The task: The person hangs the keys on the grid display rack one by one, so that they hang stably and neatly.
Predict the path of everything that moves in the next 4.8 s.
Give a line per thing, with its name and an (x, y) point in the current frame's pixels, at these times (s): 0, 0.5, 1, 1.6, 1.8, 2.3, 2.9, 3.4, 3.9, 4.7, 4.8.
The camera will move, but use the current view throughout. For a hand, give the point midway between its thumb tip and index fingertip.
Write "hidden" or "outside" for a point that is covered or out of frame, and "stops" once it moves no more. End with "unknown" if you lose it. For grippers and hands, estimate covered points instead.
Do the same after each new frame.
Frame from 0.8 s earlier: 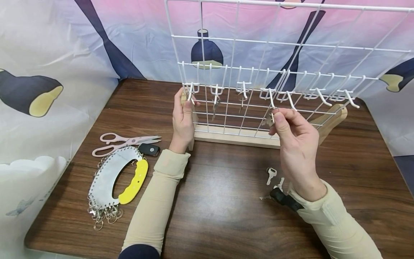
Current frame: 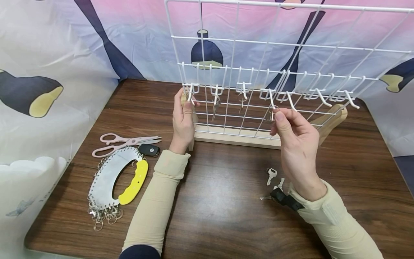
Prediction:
silver key with ring: (271, 175) (271, 175) (271, 175) (271, 175) (271, 175) (270, 178) (271, 179) (269, 177) (262, 164) (279, 144) (281, 141)
right hand: (271, 112) (283, 122) (277, 142) (262, 166) (262, 168) (263, 172) (265, 172) (264, 170) (261, 163) (279, 138) (282, 135)

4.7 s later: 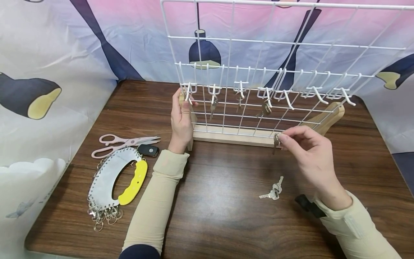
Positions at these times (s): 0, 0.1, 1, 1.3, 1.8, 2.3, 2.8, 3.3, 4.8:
silver key with ring: (276, 142) (278, 139) (289, 124) (286, 119) (285, 118) (286, 116) (283, 111) stops
right hand: (277, 136) (280, 133) (293, 117) (292, 114) (291, 112) (289, 113) (292, 115) (295, 128) (268, 194)

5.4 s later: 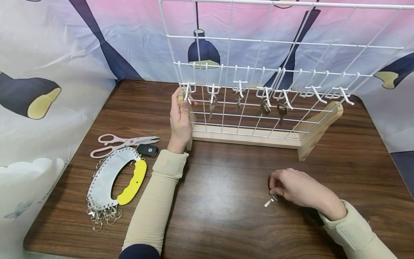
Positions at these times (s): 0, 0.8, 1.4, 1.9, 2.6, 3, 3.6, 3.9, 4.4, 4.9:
silver key with ring: (271, 200) (267, 186) (275, 154) (314, 126) (317, 116) (316, 114) (315, 111) (314, 111) (310, 107) (310, 107)
right hand: (267, 192) (266, 183) (278, 151) (321, 120) (325, 108) (325, 106) (323, 105) (322, 105) (317, 112) (283, 154)

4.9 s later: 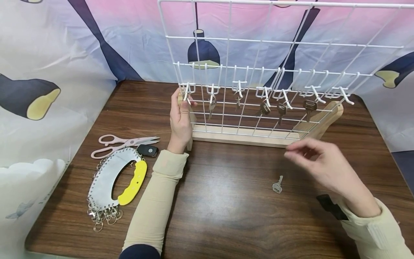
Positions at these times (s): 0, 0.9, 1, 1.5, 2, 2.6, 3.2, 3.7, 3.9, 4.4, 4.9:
silver key with ring: (278, 186) (276, 186) (275, 185) (275, 185) (275, 185) (274, 185) (273, 185) (283, 171) (294, 159) (331, 128) (346, 118)
left hand: (180, 93) (180, 93) (180, 93) (180, 93) (180, 93) (180, 94) (180, 93) (180, 95) (183, 96) (185, 100) (187, 104)
right hand: (283, 154) (270, 191) (269, 189) (269, 188) (270, 187) (271, 189) (272, 185) (284, 167) (295, 156) (337, 125) (357, 107)

